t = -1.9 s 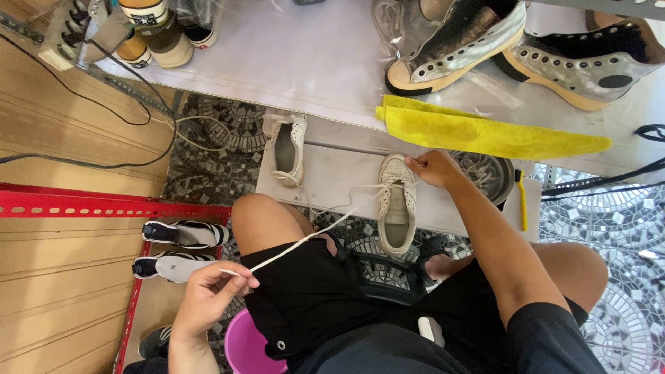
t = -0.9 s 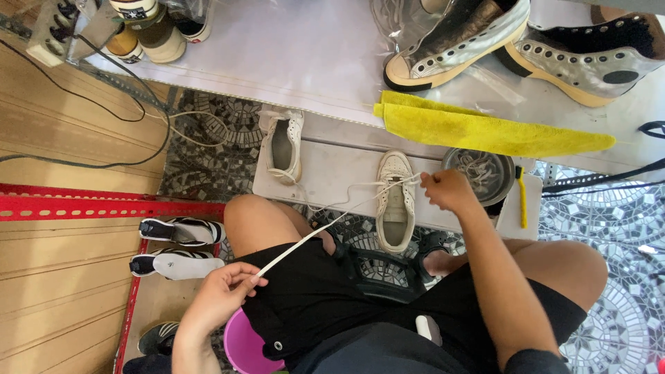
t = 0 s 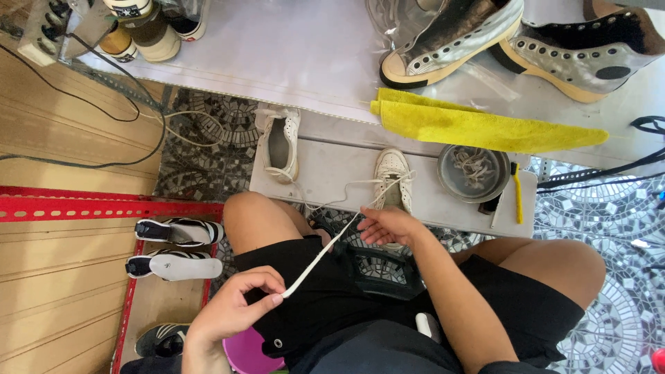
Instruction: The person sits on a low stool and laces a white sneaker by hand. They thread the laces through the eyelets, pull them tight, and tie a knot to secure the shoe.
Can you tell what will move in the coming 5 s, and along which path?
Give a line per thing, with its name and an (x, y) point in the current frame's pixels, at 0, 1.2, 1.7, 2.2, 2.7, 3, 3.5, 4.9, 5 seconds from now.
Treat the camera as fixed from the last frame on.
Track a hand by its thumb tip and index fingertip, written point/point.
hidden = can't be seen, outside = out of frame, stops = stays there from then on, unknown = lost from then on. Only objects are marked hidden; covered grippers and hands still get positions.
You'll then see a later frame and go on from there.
white shoelace: (350, 220) (336, 210) (338, 205) (371, 188) (393, 173) (380, 180) (353, 188) (361, 222) (362, 208)
left hand: (283, 296)/(283, 300) (264, 277)/(268, 279) (232, 271)/(238, 270) (350, 198)/(350, 192) (399, 171)/(393, 172) (368, 191)/(364, 196) (286, 224)/(286, 236) (298, 242)/(302, 263) (326, 226)/(331, 243)
right hand: (360, 209)/(358, 229) (420, 162)/(420, 171) (399, 177)/(405, 180) (404, 174)/(407, 172) (409, 172)/(408, 169) (411, 168)/(412, 169) (407, 160)/(406, 157) (383, 193)/(382, 216) (380, 210)/(365, 237)

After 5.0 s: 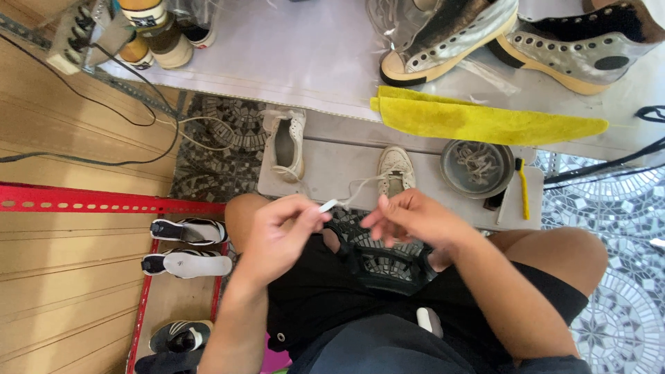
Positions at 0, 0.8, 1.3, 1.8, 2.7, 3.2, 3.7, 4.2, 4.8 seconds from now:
white shoelace: (356, 191) (384, 165) (390, 173) (396, 172) (394, 175) (402, 180) (405, 187) (409, 189) (410, 190)
white low-top sneaker: (396, 187) (396, 187) (394, 193) (394, 194) (392, 195) (404, 199) stops
left hand: (323, 208)/(327, 224) (362, 181)/(360, 191) (390, 185)/(381, 180) (379, 186)/(382, 183) (377, 192)/(379, 185) (395, 203)/(386, 192) stops
right hand: (377, 197)/(364, 225) (436, 129)/(431, 129) (405, 165)/(410, 163) (391, 177)/(395, 179) (388, 191)/(387, 190) (398, 189)/(403, 190) (400, 191)/(402, 196) (402, 196)/(403, 201) (402, 196)/(399, 199)

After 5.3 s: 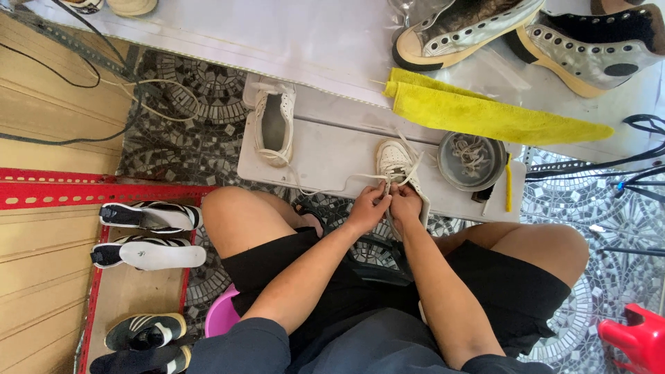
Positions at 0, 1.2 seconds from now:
left hand: (388, 194)/(386, 186) (388, 181)/(384, 178)

